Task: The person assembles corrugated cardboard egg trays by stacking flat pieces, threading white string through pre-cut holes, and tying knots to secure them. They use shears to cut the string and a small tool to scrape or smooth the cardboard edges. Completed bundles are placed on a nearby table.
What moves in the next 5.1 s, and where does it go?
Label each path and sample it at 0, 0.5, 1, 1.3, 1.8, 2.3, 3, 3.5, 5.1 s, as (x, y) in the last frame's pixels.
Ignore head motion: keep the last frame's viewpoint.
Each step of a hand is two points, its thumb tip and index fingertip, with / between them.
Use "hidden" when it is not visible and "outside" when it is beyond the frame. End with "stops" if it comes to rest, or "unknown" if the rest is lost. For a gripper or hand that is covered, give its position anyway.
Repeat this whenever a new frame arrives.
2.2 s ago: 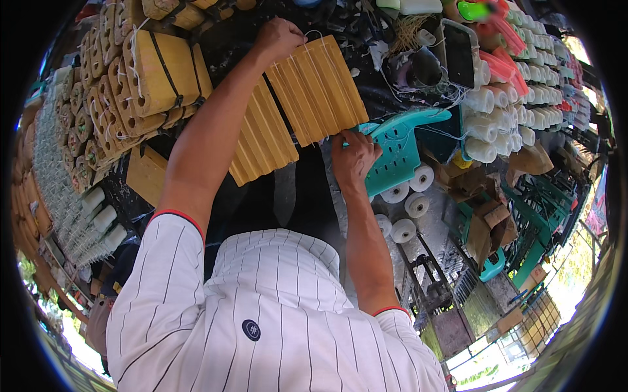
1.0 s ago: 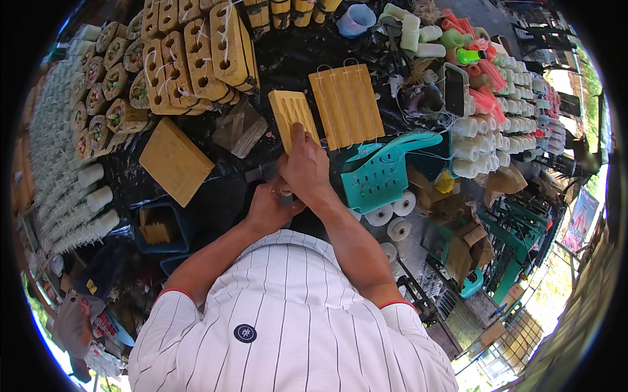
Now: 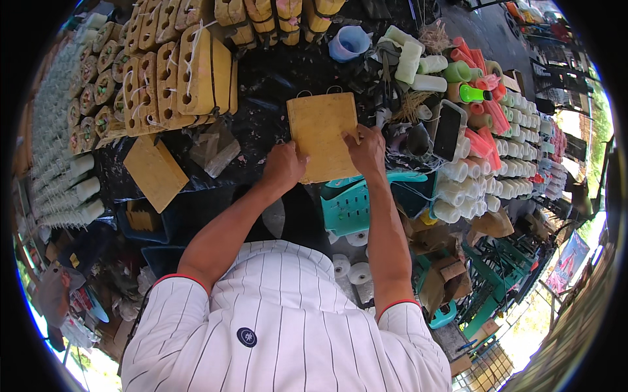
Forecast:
yellow grooved mold half: (323, 136) (324, 138) (285, 178) (272, 188) (248, 183) (279, 160) (294, 146) (310, 153) (234, 201)
yellow grooved mold half with wicks: (324, 136) (324, 135) (291, 171) (283, 179) (256, 187) (282, 154) (301, 139) (313, 146) (236, 221)
black rubber band: hidden hidden hidden hidden (344, 117) (331, 151) (345, 141) (335, 143) (282, 158)
left hand: (311, 159)/(295, 154) (312, 157)/(296, 150) (283, 198)/(273, 174) (266, 208)/(253, 185) (238, 214)/(224, 196) (258, 180)/(255, 157) (278, 156)/(284, 133) (288, 158)/(294, 146) (211, 228)/(210, 203)
right hand: (346, 136)/(355, 129) (339, 140)/(351, 133) (297, 177)/(301, 166) (310, 164)/(293, 156) (344, 117)/(344, 112) (331, 142)/(327, 145) (349, 131)/(344, 133) (339, 144)/(338, 134) (280, 163)/(283, 155)

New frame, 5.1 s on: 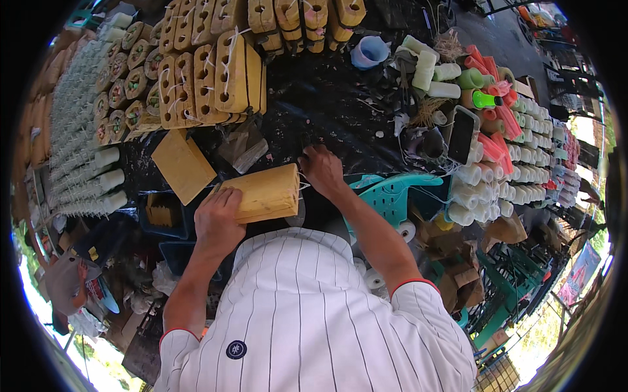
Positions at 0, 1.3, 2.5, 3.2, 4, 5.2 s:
yellow grooved mold half: (261, 192) (337, 145) (344, 151) (336, 148) (287, 130) (252, 73)
yellow grooved mold half with wicks: (264, 210) (341, 138) (347, 142) (339, 141) (296, 132) (261, 70)
black rubber band: (306, 155) (350, 143) (363, 148) (346, 146) (313, 120) hidden
left hand: (239, 216)/(239, 193) (297, 155)/(303, 135) (318, 162)/(321, 145) (327, 155)/(328, 145) (297, 156)/(287, 131) (292, 111)/(280, 111)
right hand: (304, 159)/(308, 152) (351, 137)/(349, 140) (368, 132)/(363, 145) (339, 162)/(343, 163) (310, 137)/(312, 125) (271, 89)/(273, 74)

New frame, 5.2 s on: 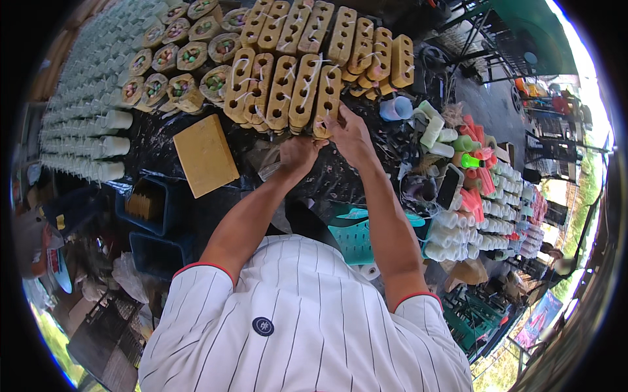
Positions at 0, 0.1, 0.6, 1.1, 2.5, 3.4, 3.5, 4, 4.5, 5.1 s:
yellow grooved mold half: (205, 155) (205, 155) (211, 154) (211, 154) (349, 185) (369, 176) (365, 184) (265, 190) (238, 167) (244, 167)
yellow grooved mold half: (208, 155) (208, 155) (214, 155) (213, 155) (350, 187) (376, 181) stops
left hand: (327, 143)/(315, 139) (325, 147)/(312, 140) (198, 178)/(188, 178) (207, 178)/(212, 177) (340, 214)/(337, 202) (362, 190)/(350, 173) (357, 197)/(346, 182) (250, 190)/(262, 188) (221, 154)/(213, 170) (320, 223)/(314, 200)
right hand: (329, 119)/(330, 107) (333, 120)/(332, 108) (337, 154)/(337, 153) (217, 156)/(225, 131) (369, 169)/(383, 156) (373, 197)/(385, 187) (361, 212)/(372, 197) (284, 214)/(295, 202) (335, 243)/(341, 241) (447, 230)/(451, 232)

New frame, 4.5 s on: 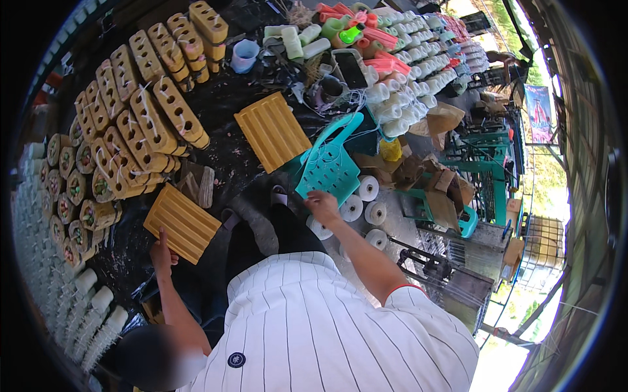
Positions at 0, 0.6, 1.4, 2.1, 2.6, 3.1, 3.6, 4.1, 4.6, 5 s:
yellow grooved mold half: (182, 223) (196, 225) stops
white string: hidden (382, 112) (385, 121) (409, 194) (458, 77) (444, 25) (515, 94) (285, 138) (261, 119) (258, 113)
left hand: (163, 229)/(171, 245) (265, 200)/(243, 189) (348, 171)/(346, 144) (386, 192)/(404, 169) (382, 83)/(398, 67) (372, 35)/(385, 3) unknown
right hand: (305, 199)/(309, 192) (385, 100)/(390, 98) (382, 133)/(380, 134) (436, 151)/(428, 150) unknown

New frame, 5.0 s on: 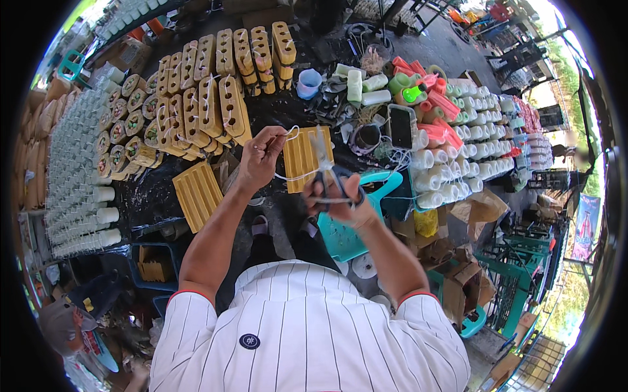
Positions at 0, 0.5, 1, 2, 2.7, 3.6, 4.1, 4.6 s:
black-handled scissors: (328, 176) (340, 161) (370, 107) hidden hidden hidden hidden hidden
white string: (291, 134) (298, 151) (326, 165) (179, 174) (291, 132) (318, 162) (322, 159) (320, 158)
left hand: (283, 138)/(284, 135) (284, 153)/(286, 152) (309, 165)/(313, 165) (173, 205)/(164, 189) (289, 105)/(297, 106) (308, 132)/(307, 131) (309, 127)/(312, 127) (308, 125)/(311, 124)
right hand: (362, 177)/(319, 187) (362, 168)/(325, 171) (366, 106)/(379, 105) (368, 277)/(369, 276) (294, 154)/(287, 161) (323, 192)/(317, 196) (329, 193)/(323, 196) (326, 197)/(334, 199)

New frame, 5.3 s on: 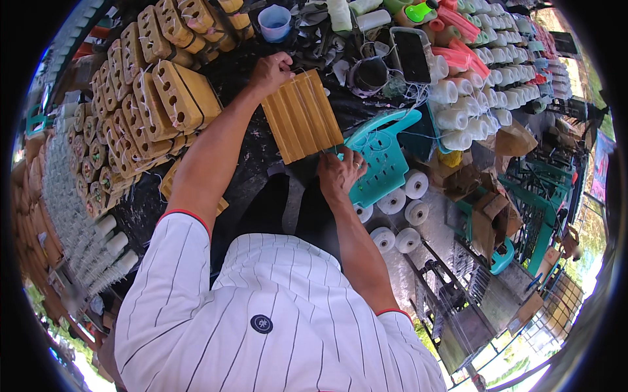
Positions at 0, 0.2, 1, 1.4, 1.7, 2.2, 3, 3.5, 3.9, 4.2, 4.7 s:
white string: hidden hidden (154, 186) (142, 247) (152, 247) hidden (287, 134) (289, 117) stops
left hand: (292, 75)/(288, 63) (291, 85)/(287, 75) (157, 202)/(157, 201) (136, 261)/(133, 259) (134, 267)/(97, 212) unknown
right hand: (324, 158)/(326, 153) (324, 163)/(330, 155) (237, 200)/(233, 185) (162, 245)/(160, 237) (141, 219)/(169, 206) (412, 59)/(368, 109) (311, 162)/(304, 166) (310, 157)/(306, 160) (310, 160)/(311, 161) (308, 161)/(310, 163) (306, 164)/(316, 155)

